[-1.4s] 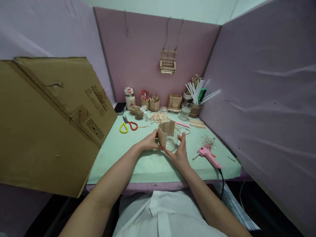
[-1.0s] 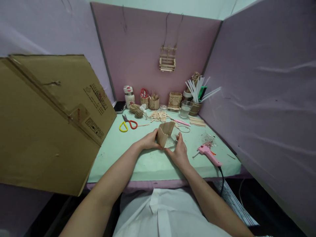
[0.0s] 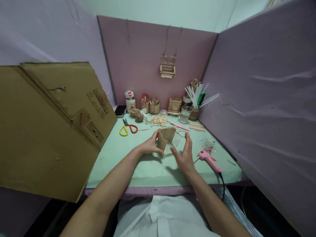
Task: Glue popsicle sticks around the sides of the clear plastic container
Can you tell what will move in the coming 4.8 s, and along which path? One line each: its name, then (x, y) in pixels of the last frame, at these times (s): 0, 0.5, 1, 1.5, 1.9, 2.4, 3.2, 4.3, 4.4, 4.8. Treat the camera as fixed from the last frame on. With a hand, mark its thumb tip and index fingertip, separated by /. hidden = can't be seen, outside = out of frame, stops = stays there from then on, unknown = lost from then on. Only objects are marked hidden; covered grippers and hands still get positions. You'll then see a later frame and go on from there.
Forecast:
left hand: (164, 155)/(161, 128) (167, 154)/(163, 130) (166, 153)/(164, 132) (167, 152)/(164, 129) (166, 152)/(165, 133) (167, 153)/(164, 134) (163, 156)/(162, 135) (162, 145)/(165, 135) (162, 146)/(166, 135) (161, 147)/(166, 135)
right hand: (170, 146)/(185, 132) (161, 136)/(162, 121) (159, 138)/(160, 123) (153, 143)/(152, 128) (155, 139)/(155, 122) (163, 140)/(162, 124) (169, 150)/(182, 133) (174, 147)/(179, 135) (176, 145)/(179, 135) (170, 151)/(177, 135)

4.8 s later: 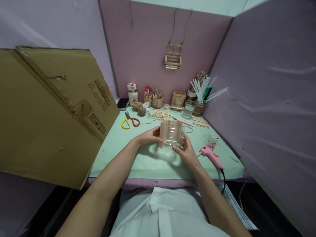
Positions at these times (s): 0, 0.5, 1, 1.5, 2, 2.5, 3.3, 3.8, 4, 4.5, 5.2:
clear plastic container partly covered with popsicle sticks: (171, 135) (168, 137) (173, 133) (163, 128) (162, 127) (167, 137) (170, 138) stops
left hand: (163, 142)/(168, 130) (161, 135)/(164, 121) (165, 144)/(169, 133) (158, 139)/(160, 120) (157, 138)/(158, 119) (161, 146)/(166, 128) (164, 148)/(168, 132) stops
right hand: (172, 146)/(180, 130) (170, 148)/(178, 131) (173, 145)/(183, 129) (179, 145)/(185, 128) (178, 139)/(176, 136) (184, 137)/(183, 132) (203, 123)/(204, 122) stops

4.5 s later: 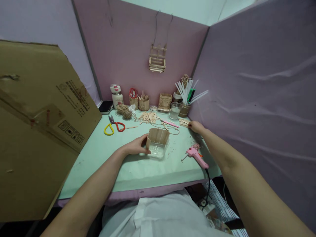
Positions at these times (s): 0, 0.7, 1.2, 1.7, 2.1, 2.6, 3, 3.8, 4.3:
wooden popsicle stick: hidden (189, 123) (188, 117) (155, 154) (146, 165) (141, 162) (142, 165) (144, 167) (144, 168)
pink hot glue gun: (196, 155) (196, 155) (196, 155) (196, 155) (196, 155) (196, 155) (196, 154) (183, 166) (166, 174)
left hand: (150, 154)/(155, 136) (150, 154)/(154, 136) (147, 151)/(151, 131) (147, 157)/(146, 152) (141, 161)/(141, 162) (136, 162)/(135, 163) (140, 168)/(140, 165) (136, 171)/(137, 171) (136, 172)/(136, 171)
right hand: (187, 127)/(187, 125) (187, 125)/(188, 124) (188, 118)/(189, 120) (163, 162)/(160, 163) (153, 171)/(149, 168) (185, 155)/(184, 152) (192, 157)/(198, 153) (187, 166)/(177, 170) (169, 175)/(162, 181)

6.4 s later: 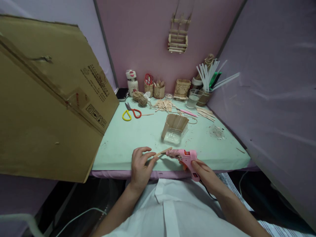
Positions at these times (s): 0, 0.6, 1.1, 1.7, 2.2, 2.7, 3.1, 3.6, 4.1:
wooden popsicle stick: (163, 152) (162, 153) (162, 153) (162, 152) (162, 152) (161, 152) (162, 151) (167, 152) (176, 145)
pink hot glue gun: (187, 159) (189, 158) (191, 157) (191, 155) (190, 156) (206, 149) (216, 144) (219, 150) (219, 150)
left hand: (155, 155)/(155, 154) (155, 155)/(155, 154) (155, 155)/(155, 154) (154, 155)/(155, 154) (154, 155)/(155, 154) (153, 155)/(154, 153) (154, 154)/(154, 153) (161, 155)/(164, 154) (162, 139)/(161, 111)
right hand: (190, 160)/(181, 164) (191, 158)/(183, 162) (193, 157)/(186, 163) stops

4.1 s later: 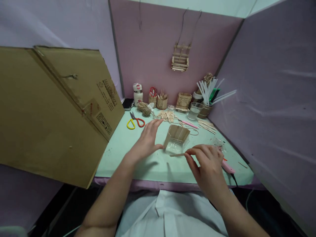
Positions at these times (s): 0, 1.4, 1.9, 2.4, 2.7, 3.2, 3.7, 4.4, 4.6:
wooden popsicle stick: (178, 155) (172, 146) stops
left hand: (164, 148)/(164, 122) (166, 152)/(172, 131) (168, 153)/(172, 132) stops
right hand: (186, 153)/(186, 155) (178, 139)/(178, 141) (176, 139)/(177, 141) stops

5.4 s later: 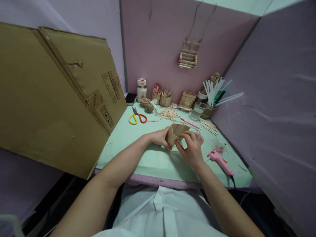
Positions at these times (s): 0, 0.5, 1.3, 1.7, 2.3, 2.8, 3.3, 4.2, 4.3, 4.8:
right hand: (177, 140)/(178, 137) (176, 143)/(183, 131) (175, 143)/(180, 132) (175, 143)/(177, 134) (175, 145)/(185, 131) (175, 147)/(196, 134) (174, 144)/(190, 130) (181, 134)/(198, 120) (183, 133)/(199, 119) (193, 144)/(201, 133)

